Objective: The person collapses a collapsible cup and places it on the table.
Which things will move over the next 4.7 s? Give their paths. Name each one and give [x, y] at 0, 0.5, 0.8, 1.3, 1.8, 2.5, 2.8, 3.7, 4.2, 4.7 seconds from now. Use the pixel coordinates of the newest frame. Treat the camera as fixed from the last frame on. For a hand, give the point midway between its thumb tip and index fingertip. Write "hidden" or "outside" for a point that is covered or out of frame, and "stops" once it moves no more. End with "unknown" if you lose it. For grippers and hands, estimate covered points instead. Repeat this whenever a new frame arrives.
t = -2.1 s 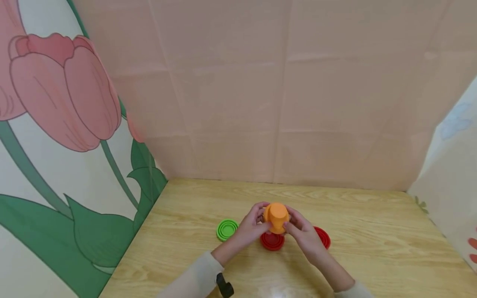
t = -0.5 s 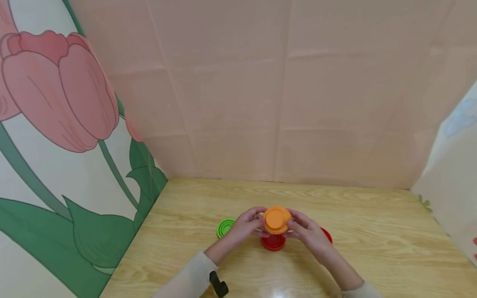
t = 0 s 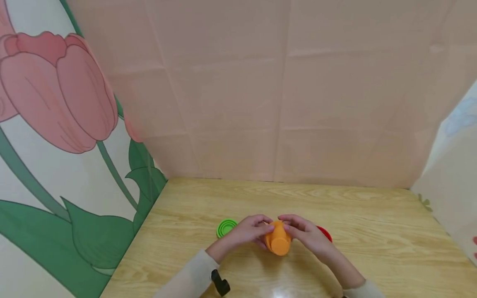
orange collapsible cup: [279, 238] [278, 238] [279, 234] [277, 236] [276, 238] [278, 240] [278, 237] [276, 222] stops
left hand: [284, 227] [284, 227] [284, 223] [283, 226] [283, 231] [285, 235] [285, 231] [279, 215] stops
right hand: [291, 223] [289, 225] [292, 221] [290, 226] [288, 231] [290, 234] [290, 230] [291, 217] stops

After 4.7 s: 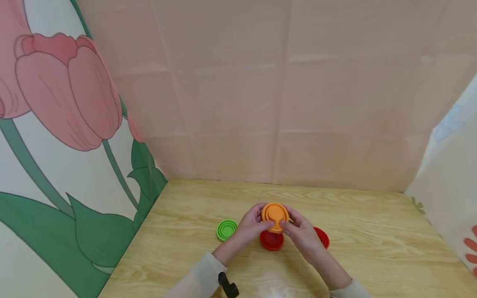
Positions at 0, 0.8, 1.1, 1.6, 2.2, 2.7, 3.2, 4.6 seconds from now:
orange collapsible cup: [275, 218] [275, 222] [277, 227] [274, 219] [275, 227] [276, 234] [276, 234] [285, 235]
left hand: [281, 213] [278, 213] [279, 216] [275, 213] [277, 217] [282, 222] [282, 223] [289, 226]
right hand: [288, 213] [290, 215] [291, 218] [291, 216] [289, 218] [287, 222] [286, 223] [301, 227]

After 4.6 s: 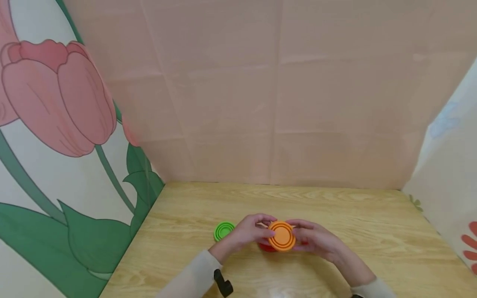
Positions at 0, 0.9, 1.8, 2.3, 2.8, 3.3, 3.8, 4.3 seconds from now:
orange collapsible cup: [282, 236] [288, 230] [292, 232] [304, 230] [328, 228] [330, 217] [313, 211] [311, 212]
left hand: [285, 227] [295, 231] [296, 239] [302, 223] [328, 224] [329, 214] [314, 209] unknown
right hand: [298, 228] [309, 229] [307, 227] [320, 223] [346, 223] [343, 214] unknown

